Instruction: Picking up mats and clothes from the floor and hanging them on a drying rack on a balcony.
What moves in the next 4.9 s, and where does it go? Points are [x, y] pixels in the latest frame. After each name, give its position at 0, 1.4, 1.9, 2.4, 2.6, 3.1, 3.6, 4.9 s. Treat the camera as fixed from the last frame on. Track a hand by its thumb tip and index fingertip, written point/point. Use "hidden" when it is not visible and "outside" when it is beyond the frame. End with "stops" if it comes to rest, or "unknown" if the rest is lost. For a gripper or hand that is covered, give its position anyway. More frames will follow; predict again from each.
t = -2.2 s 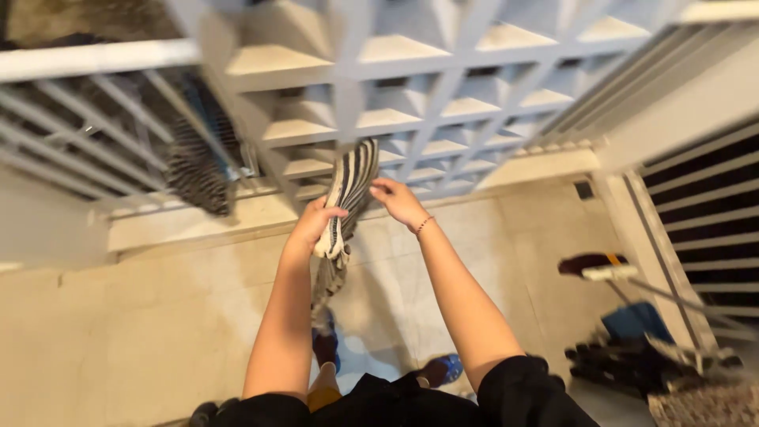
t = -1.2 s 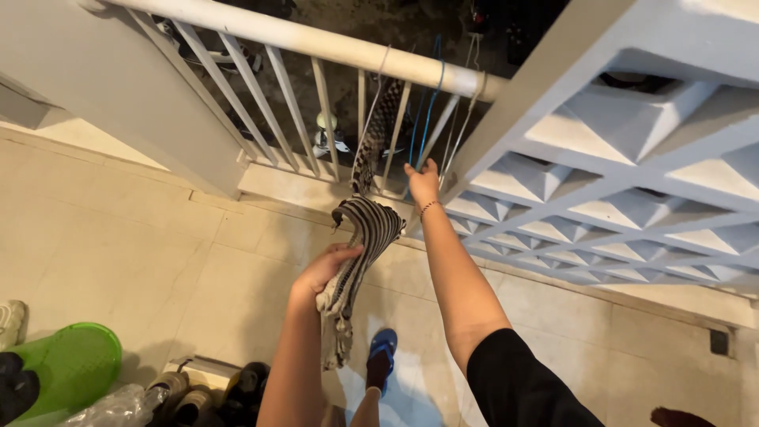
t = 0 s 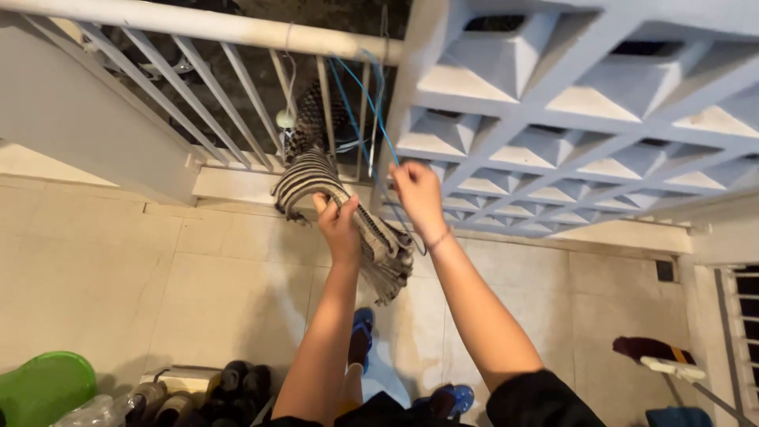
black and white striped mat: [344, 211] [503, 194] [482, 188] [462, 233] [456, 244] [527, 275] [446, 259] [321, 288]
blue wire hanger: [374, 125] [643, 412] outside [745, 425] [667, 300] [654, 307] [536, 264] [329, 222]
left hand: [357, 199]/[350, 209] outside outside unknown
right hand: [390, 171]/[392, 185] [517, 379]/[519, 369] [589, 392]/[607, 374] [597, 364]/[589, 348] [602, 264]/[597, 268] [622, 275]/[612, 283] [514, 245]/[514, 264] [316, 211]/[308, 210]

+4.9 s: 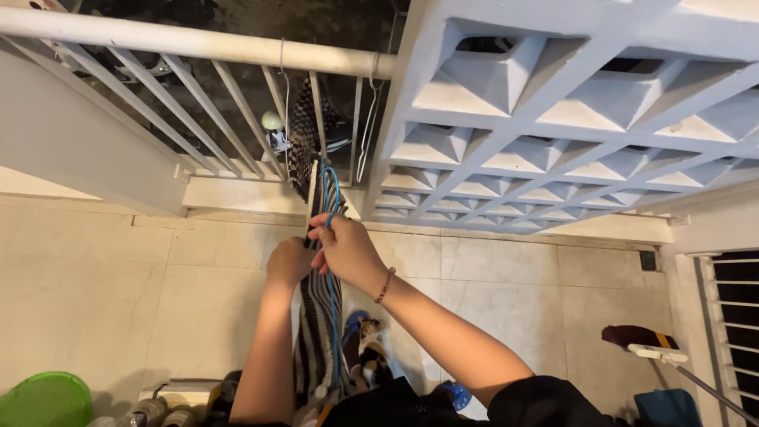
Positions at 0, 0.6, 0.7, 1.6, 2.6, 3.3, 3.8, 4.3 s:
black and white striped mat: [320, 297] [344, 201] [340, 188] [331, 146] [312, 170] stops
blue wire hanger: [333, 243] [344, 146] [344, 137] [330, 94] hidden hidden hidden hidden
left hand: [316, 248]/[305, 255] [335, 162]/[329, 161] [330, 153]/[325, 148] [344, 152]/[350, 162] [453, 307]/[453, 277] [681, 416]/[697, 387] outside outside
right hand: [318, 230]/[310, 228] [341, 142]/[340, 128] [343, 133]/[343, 116] [329, 125]/[346, 102] [482, 299]/[506, 285] [689, 413]/[731, 426] outside outside

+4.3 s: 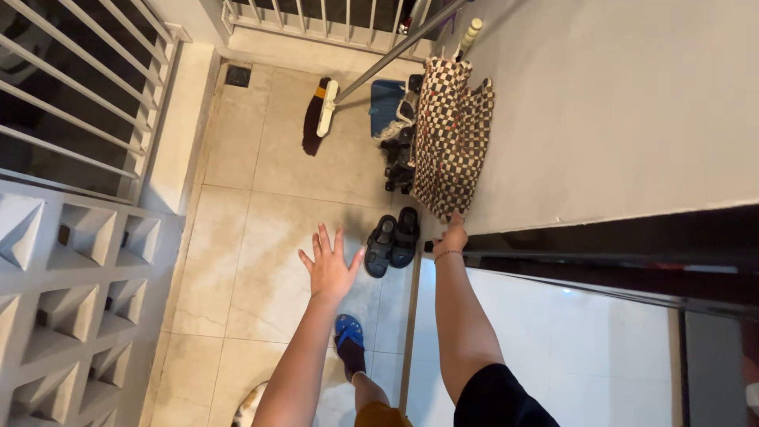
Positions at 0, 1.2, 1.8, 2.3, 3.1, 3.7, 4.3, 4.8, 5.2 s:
checkered woven mat with red flecks: [452, 140] [372, 155] [174, 356] outside outside outside outside outside outside
left hand: [363, 251]/[338, 227] [289, 226]/[316, 219] outside/[51, 404] outside outside outside outside outside outside
right hand: [456, 209]/[452, 213] [401, 138]/[384, 132] [186, 301]/[191, 309] outside outside outside outside outside outside

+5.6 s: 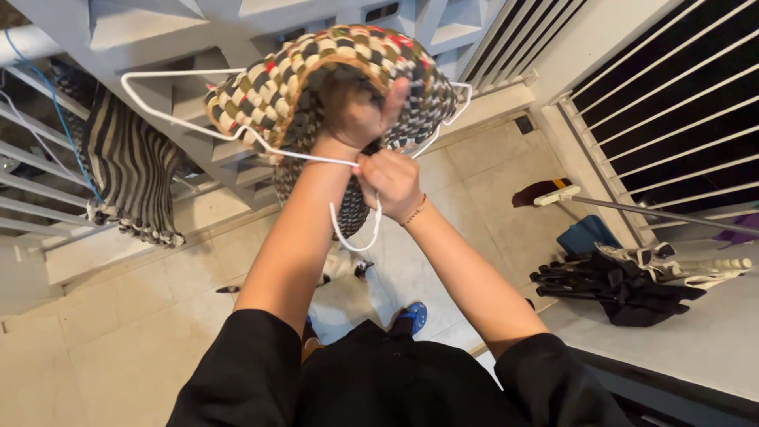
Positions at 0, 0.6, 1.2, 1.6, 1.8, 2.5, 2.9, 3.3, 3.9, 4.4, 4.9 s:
checkered woven mat with red flecks: [332, 83] [344, 140] [400, 197] [407, 207] [406, 222] [378, 228] [379, 225] [368, 238] [334, 245] [308, 254] [273, 254]
white wire hanger: [314, 130] [315, 156] [380, 137] [399, 130] [397, 159] [385, 192] [381, 197] [372, 211] [330, 218] [282, 220] [258, 218]
left hand: [402, 77]/[389, 78] [422, 84]/[399, 78] [355, 187]/[338, 166] [370, 177]/[360, 160] [376, 158]/[360, 159] [310, 201]/[295, 198] [321, 218]/[302, 225] [325, 232]/[306, 241] [238, 246]/[237, 271] [189, 264]/[195, 286] [160, 242]/[166, 261]
right hand: [351, 166]/[358, 170] [343, 168]/[348, 176] [411, 152]/[409, 165] [434, 146]/[430, 161] [428, 173]/[428, 188] [402, 192]/[406, 201] [395, 185]/[398, 194] [373, 199]/[378, 204] [420, 207]/[411, 205] [388, 195]/[386, 198] [348, 216]/[343, 216]

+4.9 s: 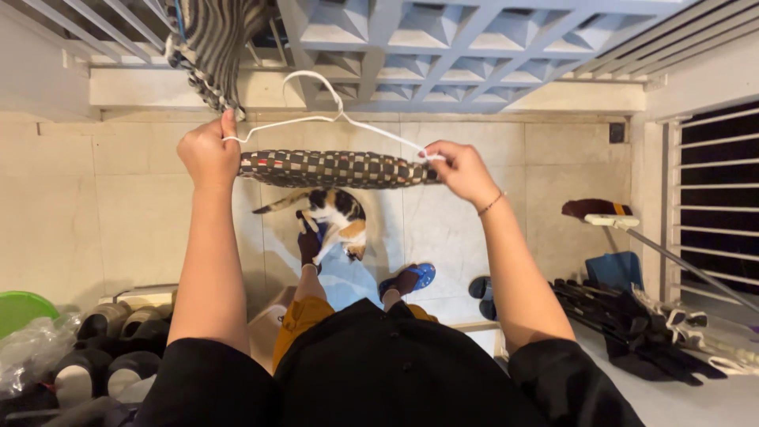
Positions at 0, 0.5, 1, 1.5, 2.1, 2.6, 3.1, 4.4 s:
black and white striped mat: [216, 47] [216, 47] outside outside outside outside outside hidden
blue wire hanger: [181, 18] [181, 18] outside outside outside outside outside hidden
checkered woven mat with red flecks: [338, 170] [303, 127] [264, 72] [268, 44] outside outside [293, 84] [293, 84]
white wire hanger: [338, 125] [291, 85] [260, 21] outside outside outside outside hidden
left hand: [228, 109]/[227, 132] [200, 101]/[157, 78] [208, 58]/[190, 53] [246, 65]/[239, 69] [263, 79]/[257, 70] [267, 98]/[270, 100] [293, 124]/[289, 122] [583, 218]/[577, 193]
right hand: [430, 161]/[423, 158] [348, 150]/[341, 148] [283, 85]/[279, 82] [277, 60]/[273, 60] [267, 46]/[269, 32] outside [300, 84]/[314, 55] [634, 253]/[653, 247]

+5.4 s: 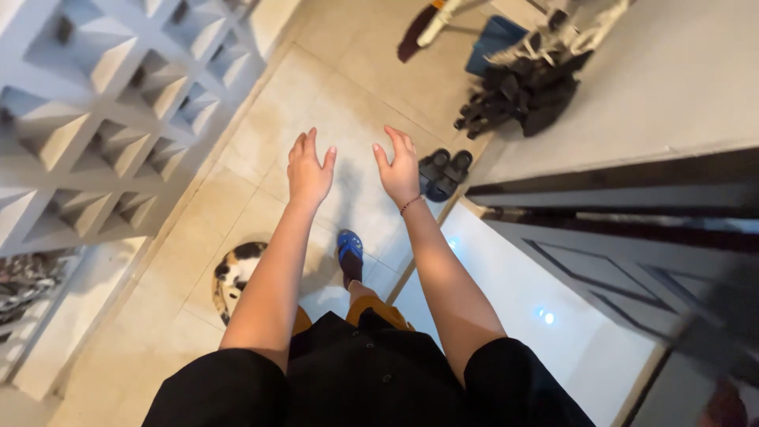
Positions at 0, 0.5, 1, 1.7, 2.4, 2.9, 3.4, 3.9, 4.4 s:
left hand: [335, 149]/[313, 128] [381, 150]/[365, 127] [395, 144]/[383, 123] [523, 210]/[526, 188] [605, 307]/[634, 290] [675, 413]/[696, 394] outside outside outside
right hand: [376, 145]/[386, 126] [419, 155]/[433, 140] [407, 142]/[420, 124] [539, 207]/[563, 200] [620, 317]/[638, 328] outside outside outside outside

